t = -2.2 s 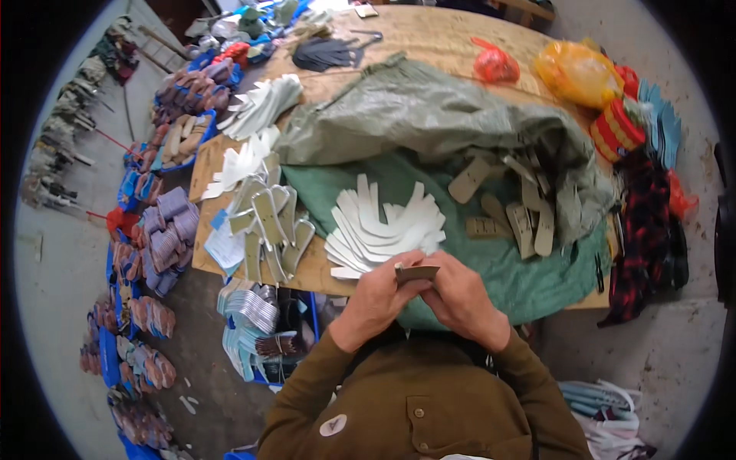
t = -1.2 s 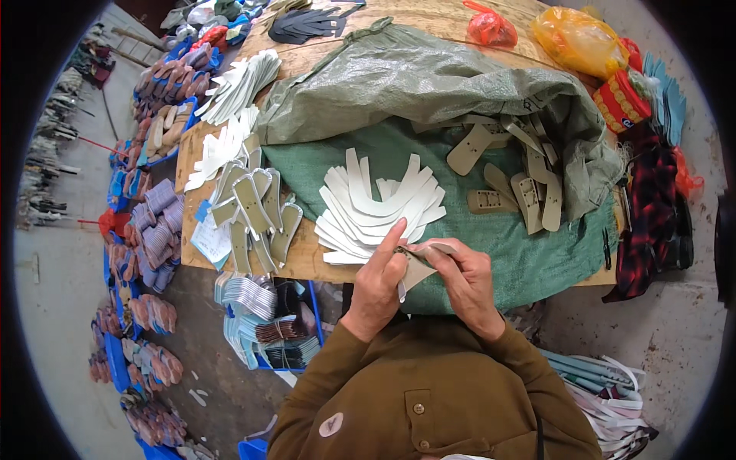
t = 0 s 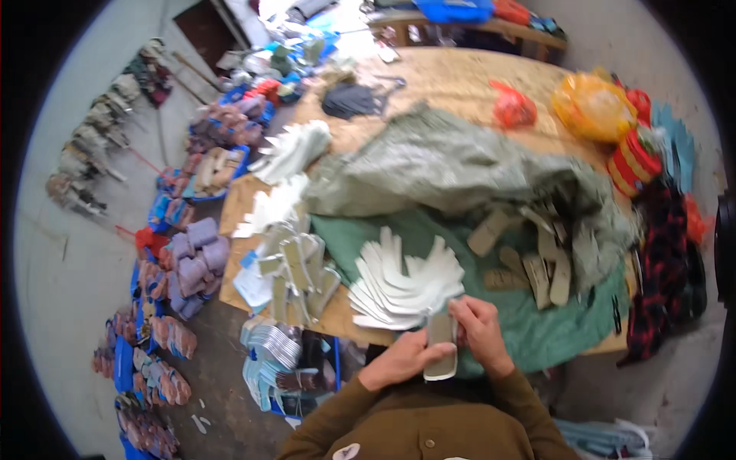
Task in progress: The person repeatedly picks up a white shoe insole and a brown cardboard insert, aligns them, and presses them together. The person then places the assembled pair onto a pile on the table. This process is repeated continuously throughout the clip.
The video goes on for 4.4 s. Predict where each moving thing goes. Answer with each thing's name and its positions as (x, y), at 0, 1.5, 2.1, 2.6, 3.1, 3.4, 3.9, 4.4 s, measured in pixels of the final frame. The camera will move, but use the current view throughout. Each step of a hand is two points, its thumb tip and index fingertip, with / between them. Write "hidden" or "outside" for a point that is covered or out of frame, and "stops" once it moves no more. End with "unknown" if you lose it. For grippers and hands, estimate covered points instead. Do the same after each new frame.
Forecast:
brown cardboard insert: (440, 345) (452, 372) (462, 337) (445, 320) (442, 353) (438, 350) (394, 317) (315, 298)
white U-shaped insole strip: (439, 370) (433, 361) (453, 325) (450, 313) (433, 341) (433, 337) (396, 295) (310, 285)
left hand: (449, 346)/(450, 338) (440, 371)/(434, 381) (454, 338)/(458, 344) (426, 314)/(449, 338) (444, 361)/(447, 374) (442, 357)/(448, 369) (378, 308)/(411, 328) (391, 310)/(380, 292)
right hand: (452, 303)/(456, 323) (449, 348)/(453, 349) (477, 297)/(466, 309) (473, 310)/(451, 276) (442, 325)/(445, 329) (445, 338)/(442, 334) (431, 337)/(425, 315) (415, 287)/(414, 280)

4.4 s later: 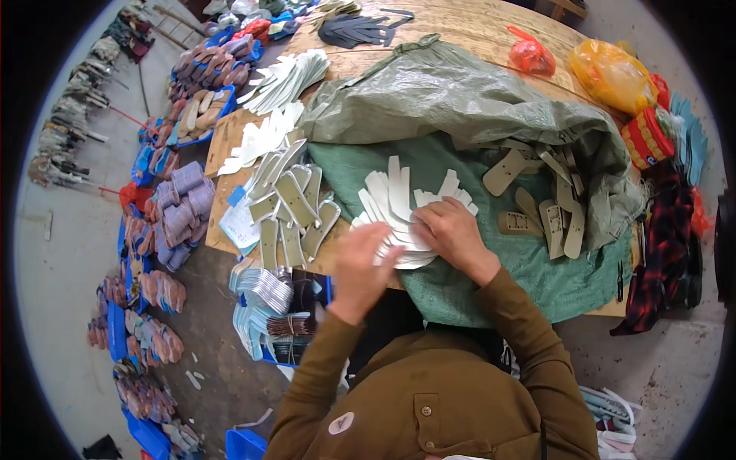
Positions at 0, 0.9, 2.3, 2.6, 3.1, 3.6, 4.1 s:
brown cardboard insert: (574, 232) (574, 232) (476, 269) (477, 267) (467, 294) (460, 287) (452, 284)
white U-shaped insole strip: (412, 219) (441, 279) (434, 261) (437, 258) (467, 264) (476, 265) (464, 273)
left hand: (397, 249)/(386, 228) (437, 270)/(452, 267) (427, 261)/(451, 251) (431, 259)/(455, 250) (438, 270)/(440, 263) (432, 278)/(442, 271) (418, 271)/(440, 267)
right hand: (423, 225)/(422, 217) (571, 237)/(586, 223) (462, 283)/(470, 261) (462, 282)/(472, 260) (472, 297)/(469, 283) (458, 296)/(460, 275) (452, 298)/(452, 281)

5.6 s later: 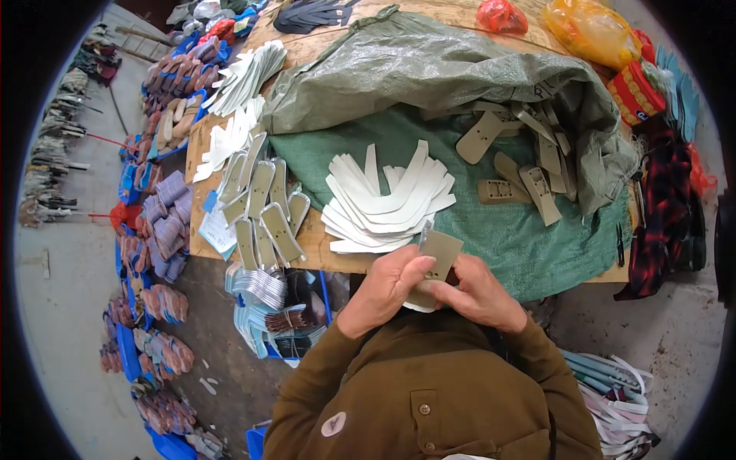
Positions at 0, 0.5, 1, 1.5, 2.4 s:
brown cardboard insert: (435, 264) (409, 252) (413, 279) (431, 263) (436, 276)
white U-shaped insole strip: (423, 270) (412, 236) (410, 256) (427, 251) (427, 287)
left hand: (427, 257)/(431, 270) (415, 257)/(410, 215) (408, 270)/(403, 266) (415, 260)/(416, 250) (442, 275)/(437, 267)
right hand: (431, 289)/(426, 263) (429, 288)/(430, 234) (425, 244)/(417, 243) (452, 242)/(431, 243) (442, 231)/(447, 250)

